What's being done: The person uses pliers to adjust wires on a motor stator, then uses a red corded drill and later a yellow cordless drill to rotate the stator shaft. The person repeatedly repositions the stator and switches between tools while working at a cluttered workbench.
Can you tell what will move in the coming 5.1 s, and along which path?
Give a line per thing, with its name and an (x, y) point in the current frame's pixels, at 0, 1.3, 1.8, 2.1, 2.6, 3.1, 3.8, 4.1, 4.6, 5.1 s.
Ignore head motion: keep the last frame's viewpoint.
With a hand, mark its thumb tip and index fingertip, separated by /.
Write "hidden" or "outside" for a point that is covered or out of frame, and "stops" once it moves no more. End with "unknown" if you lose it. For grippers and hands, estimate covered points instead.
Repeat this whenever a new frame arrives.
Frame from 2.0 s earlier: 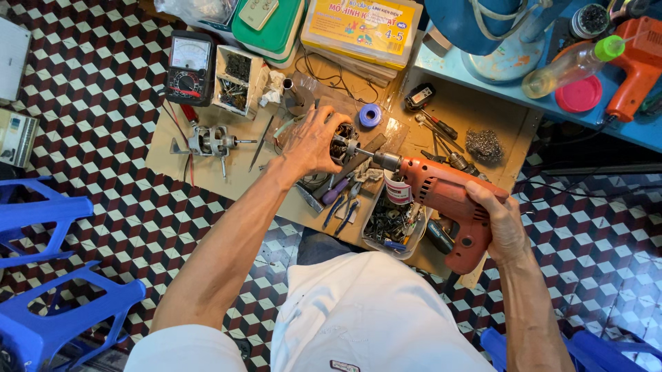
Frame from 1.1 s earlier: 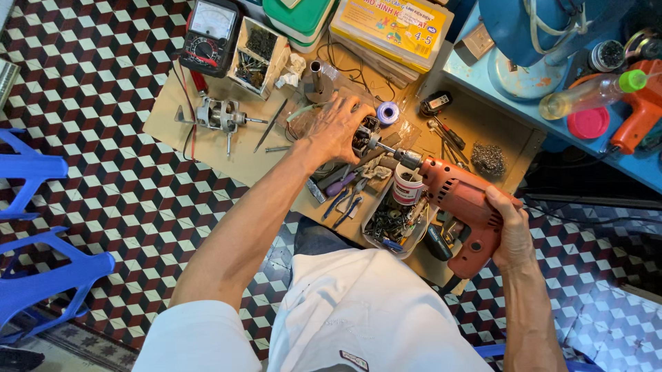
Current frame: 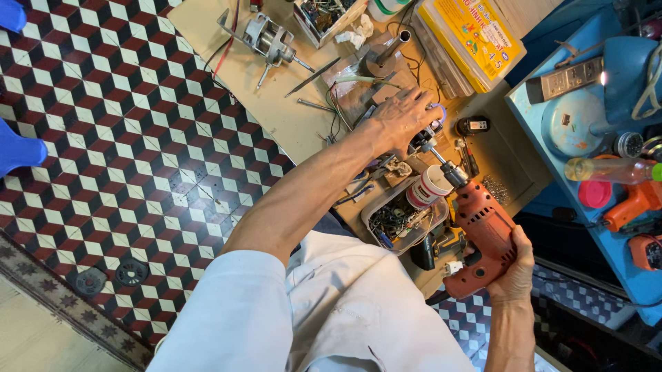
grey metal fan motor with shaft: (414, 129) (400, 125) (420, 104) (422, 99) (417, 103) (408, 108) (440, 96) stops
red corded drill: (483, 225) (492, 229) (504, 213) (506, 208) (496, 207) (497, 205) (506, 205) stops
left hand: (401, 156)/(435, 115) (381, 131)/(386, 116) (394, 108)/(398, 100) (391, 111)/(392, 78) (389, 126)/(416, 71) (387, 128)/(389, 91) (430, 129)/(472, 71) (427, 126)/(463, 76) stops
right hand: (518, 227)/(490, 218) (525, 230)/(498, 220) (540, 215)/(510, 207) (540, 209)/(509, 201) (531, 209)/(498, 202) (533, 205)/(503, 197) (541, 200)/(515, 193) stops

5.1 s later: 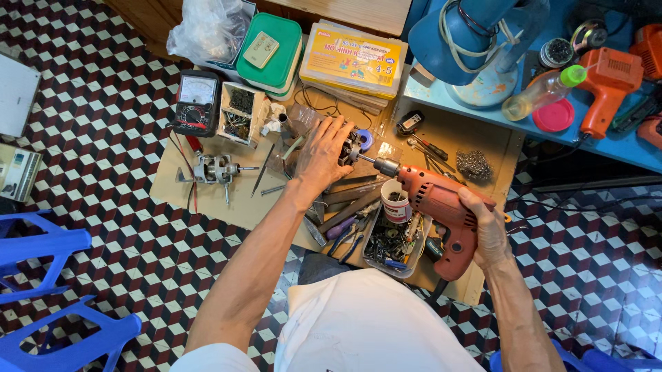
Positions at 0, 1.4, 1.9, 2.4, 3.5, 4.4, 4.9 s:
red corded drill: (443, 207) (443, 212) (448, 209) (443, 207) (482, 230) (444, 205) (429, 179)
left hand: (350, 171)/(351, 122) (386, 146)/(409, 162) (393, 149)/(399, 163) (398, 150)/(404, 164) (357, 153)/(362, 159) (341, 171)/(339, 162) (327, 166)/(339, 116)
right hand: (465, 193)/(449, 191) (478, 196)/(451, 188) (495, 206)/(444, 196) (469, 202)/(446, 199) (513, 231)/(485, 219) (463, 201)/(472, 207) (382, 168)/(378, 168)

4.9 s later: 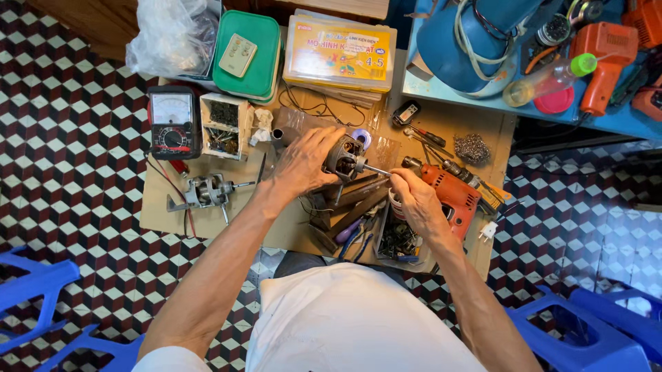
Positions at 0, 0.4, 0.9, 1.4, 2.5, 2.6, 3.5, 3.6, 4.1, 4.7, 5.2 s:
grey metal fan motor with shaft: (339, 155) (341, 156) (337, 151) (337, 166) (271, 155) (279, 156) (291, 151) (293, 150) (310, 154) stops
yellow and black cordless drill: (477, 186) (477, 186) (477, 186) (477, 186) (477, 186) (477, 186) (477, 186) (477, 186) (477, 186) (477, 186) (503, 199)
left hand: (336, 181)/(342, 127) (333, 182)/(341, 126) (328, 180)/(339, 123) (326, 186)/(354, 141) (256, 143)/(270, 139) (258, 144)/(278, 141) (261, 138)/(291, 136) (263, 135)/(290, 132) (290, 133)/(311, 133) (302, 138)/(314, 133) (295, 133)/(314, 133)
right hand: (396, 178)/(390, 176) (390, 172)/(386, 184) (388, 166)/(387, 178) (378, 182)/(383, 179) (415, 226)/(414, 226) (396, 229)/(395, 222) (373, 206)/(381, 194) (396, 222)/(401, 213) (459, 229)/(474, 230) (483, 215)/(478, 224) (475, 208)/(474, 205)

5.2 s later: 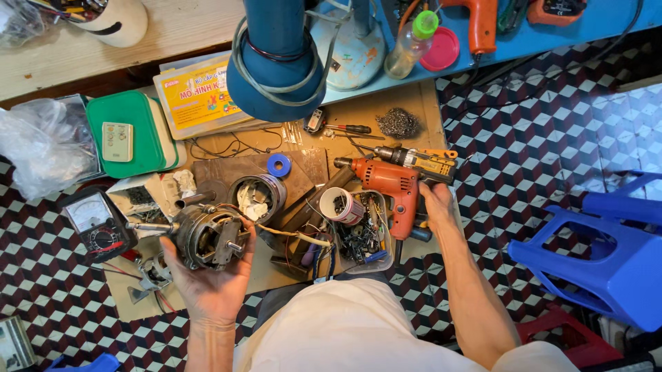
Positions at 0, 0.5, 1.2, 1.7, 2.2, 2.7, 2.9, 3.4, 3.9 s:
grey metal fan motor with shaft: (208, 237) (192, 229) (216, 216) (216, 226) (220, 227) (217, 228) (218, 228) (219, 228) (224, 223)
yellow and black cordless drill: (430, 169) (448, 194) (328, 307) (260, 304) (251, 303) (256, 303) (257, 304) (258, 304) (267, 295)
left hand: (161, 241)/(198, 215) (150, 228)/(188, 206) (175, 211)/(212, 198) (177, 221)/(217, 207) (180, 222)/(224, 207) (177, 225)/(220, 209) (177, 225)/(220, 209) (179, 226)/(224, 209) (187, 225)/(222, 207)
right hand: (418, 182)/(419, 177) (440, 198)/(450, 186) (355, 276)/(361, 251) (303, 279)/(309, 255) (292, 274)/(298, 249) (298, 275)/(302, 251) (298, 276)/(304, 250) (298, 276)/(302, 253) (305, 264)/(305, 252)

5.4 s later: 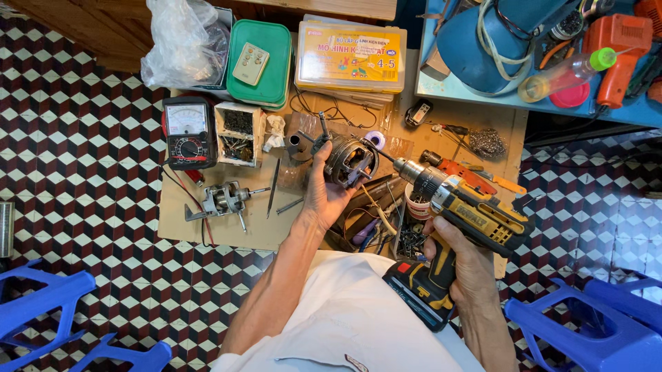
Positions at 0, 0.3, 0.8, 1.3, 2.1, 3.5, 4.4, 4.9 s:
grey metal fan motor with shaft: (349, 161) (348, 161) (351, 160) (356, 158) (354, 158) (358, 145) stops
yellow and black cordless drill: (468, 225) (470, 226) (474, 228) (486, 228) (486, 229) (476, 237) (467, 230) (467, 229)
left hand: (327, 147)/(342, 145) (328, 147)/(344, 146) (331, 149)/(345, 146) (346, 156)/(354, 153) (344, 155)/(351, 152) (337, 131)/(356, 132) stops
right hand: (438, 222)/(437, 213) (438, 224)/(437, 214) (444, 228)/(443, 219) (466, 230)/(461, 217) (464, 233)/(458, 222) (449, 241)/(446, 221) (438, 234)/(436, 215) (437, 233)/(435, 214)

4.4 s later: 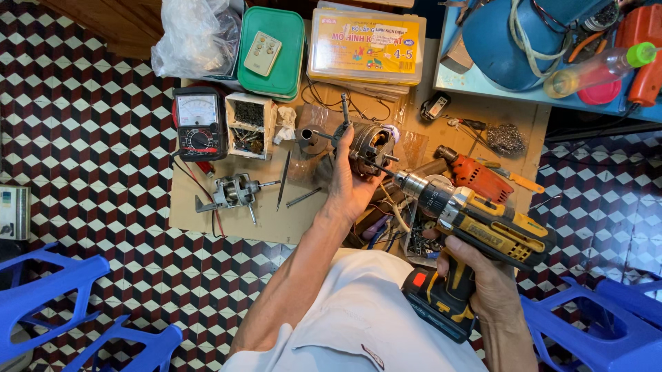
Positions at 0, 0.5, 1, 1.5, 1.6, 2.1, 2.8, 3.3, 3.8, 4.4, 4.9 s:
right hand: (451, 241)/(449, 220) (450, 240)/(448, 220) (452, 237)/(451, 222) (450, 240)/(451, 224) (450, 241)/(451, 225) (448, 242)/(449, 227) (449, 243)/(449, 229) stops

